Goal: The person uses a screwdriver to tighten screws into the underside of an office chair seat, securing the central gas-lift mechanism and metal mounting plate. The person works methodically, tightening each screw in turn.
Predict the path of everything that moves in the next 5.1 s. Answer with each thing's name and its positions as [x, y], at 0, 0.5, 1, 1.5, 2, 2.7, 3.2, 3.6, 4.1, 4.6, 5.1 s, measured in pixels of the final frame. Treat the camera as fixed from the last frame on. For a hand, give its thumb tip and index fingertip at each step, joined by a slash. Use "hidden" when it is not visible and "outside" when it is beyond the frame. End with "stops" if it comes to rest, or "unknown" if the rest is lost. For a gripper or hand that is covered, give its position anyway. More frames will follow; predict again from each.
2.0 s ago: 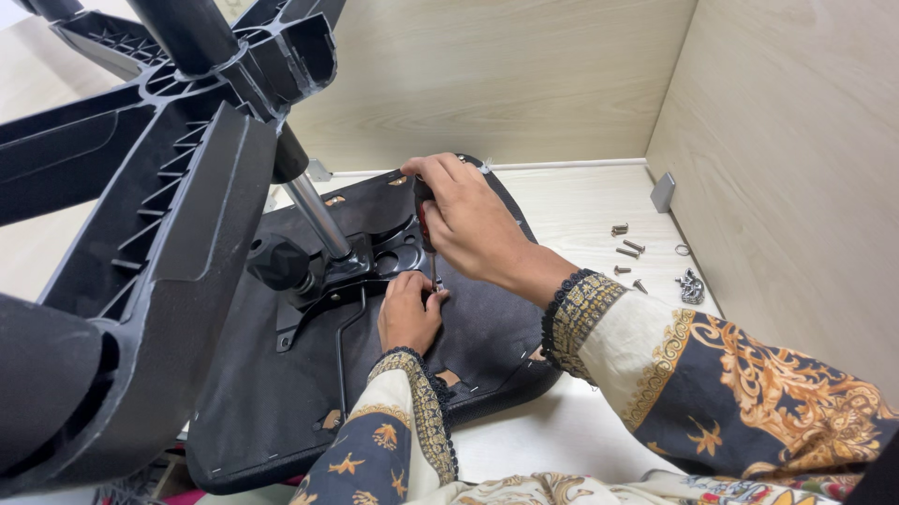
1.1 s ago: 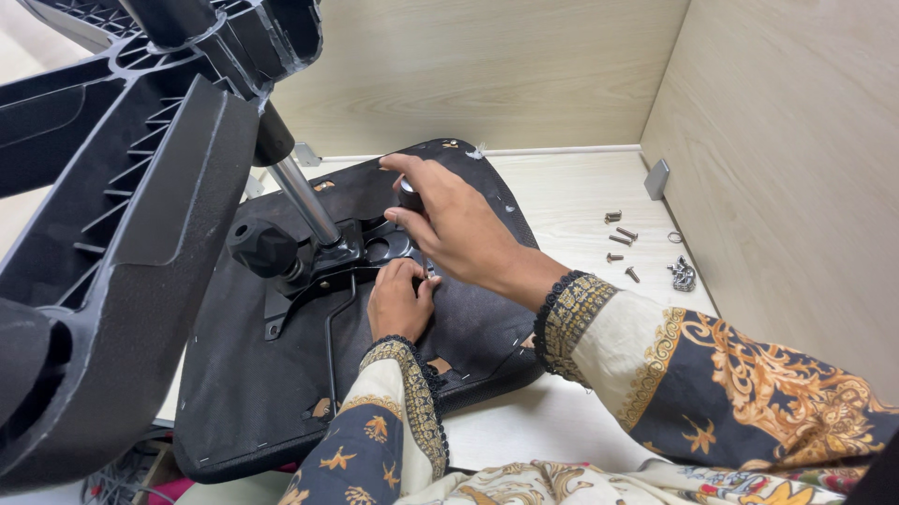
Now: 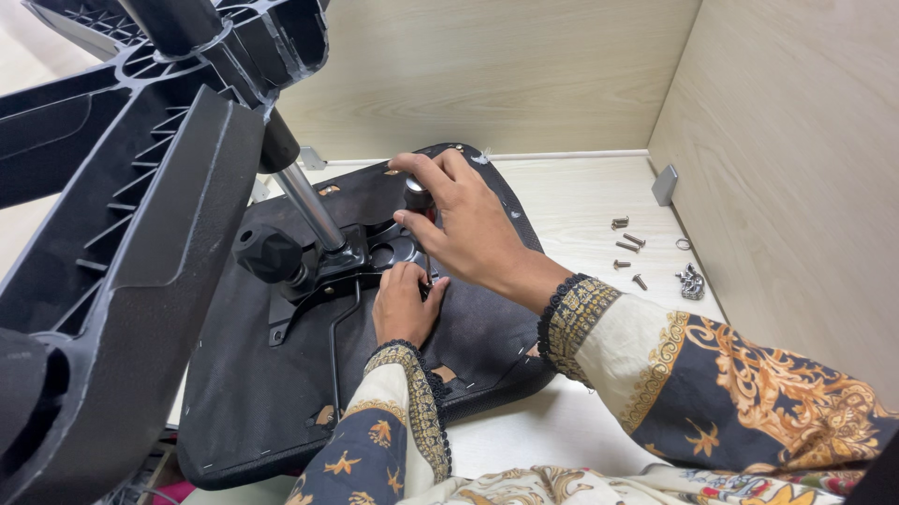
red and black screwdriver: [421, 219] [422, 213] [418, 216] [418, 206] [422, 207] [471, 265] [442, 258] stops
left hand: [447, 282]/[422, 284] [434, 284]/[421, 282] [438, 289]/[422, 268] [436, 283]/[432, 280] [440, 286]/[424, 281] [428, 290]/[432, 276] [429, 293]/[419, 282] [419, 294]/[406, 270] [423, 297]/[416, 282] [420, 298]/[413, 286] [420, 301]/[412, 274]
right hand: [402, 216]/[398, 170] [404, 208]/[404, 164] [396, 218]/[417, 158] [397, 209]/[419, 155] [406, 204]/[427, 178] [455, 257]/[478, 227] [431, 281]/[429, 251] [421, 291]/[431, 278] [425, 291]/[432, 277] [420, 294]/[431, 274] [424, 297]/[419, 280]

